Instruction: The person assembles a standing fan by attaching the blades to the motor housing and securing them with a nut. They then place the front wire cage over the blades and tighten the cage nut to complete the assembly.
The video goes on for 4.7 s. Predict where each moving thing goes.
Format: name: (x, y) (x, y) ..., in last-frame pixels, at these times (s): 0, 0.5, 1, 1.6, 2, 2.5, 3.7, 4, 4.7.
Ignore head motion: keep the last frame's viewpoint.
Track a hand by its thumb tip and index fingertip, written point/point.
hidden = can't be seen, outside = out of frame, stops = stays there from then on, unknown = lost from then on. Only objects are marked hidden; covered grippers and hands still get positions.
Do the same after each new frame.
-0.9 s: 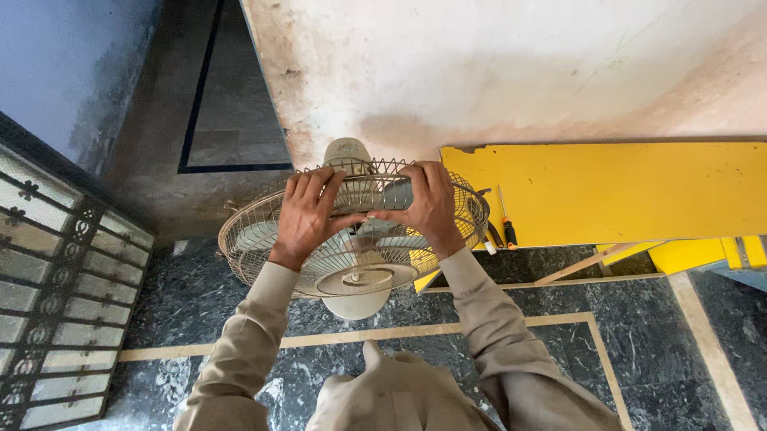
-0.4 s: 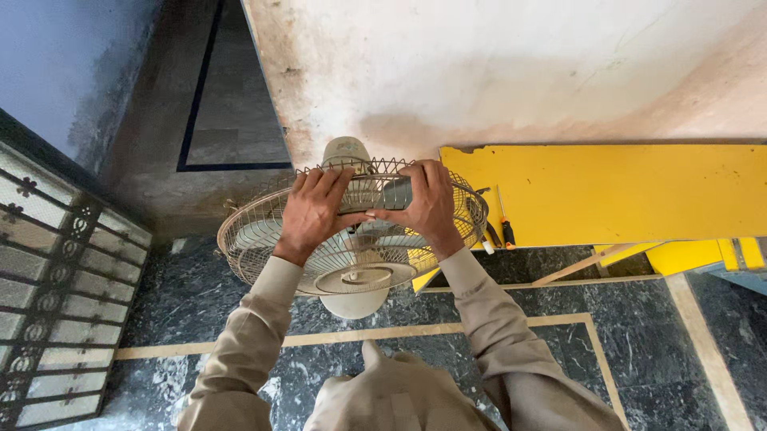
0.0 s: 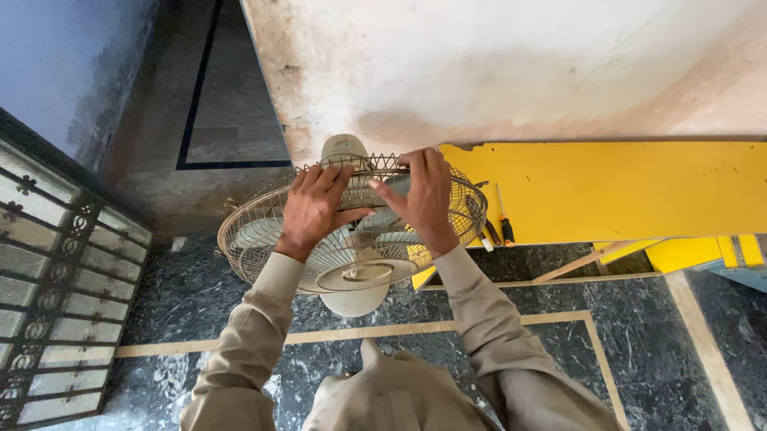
left hand: (370, 215)/(347, 167) (370, 215)/(347, 168) (371, 213)/(347, 166) (374, 210)/(348, 158) (367, 232)/(351, 195) (366, 230)/(349, 195) (364, 238)/(346, 197) stops
right hand: (371, 181)/(402, 165) (379, 156)/(386, 159) (383, 163)/(385, 156) (373, 233)/(391, 193) (373, 231)/(395, 192) (374, 230)/(395, 193) (375, 243)/(392, 199) stops

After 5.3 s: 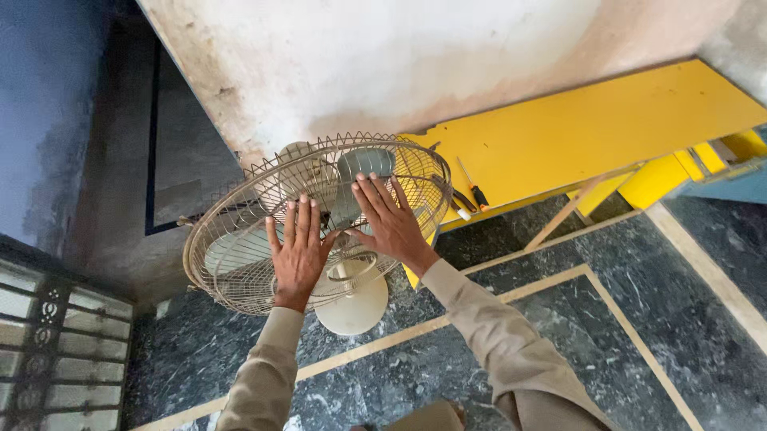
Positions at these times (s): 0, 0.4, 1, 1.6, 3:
round wire front fan cage: (318, 233) (324, 238) (332, 261) (322, 247) (321, 255)
left hand: (338, 232)/(313, 200) (336, 237)/(311, 209) (345, 247)/(316, 216) (335, 234)/(301, 202) (340, 272)/(312, 255)
right hand: (346, 230)/(356, 183) (347, 231)/(364, 187) (350, 241)/(368, 195) (344, 227)/(364, 185) (358, 262)/(378, 237)

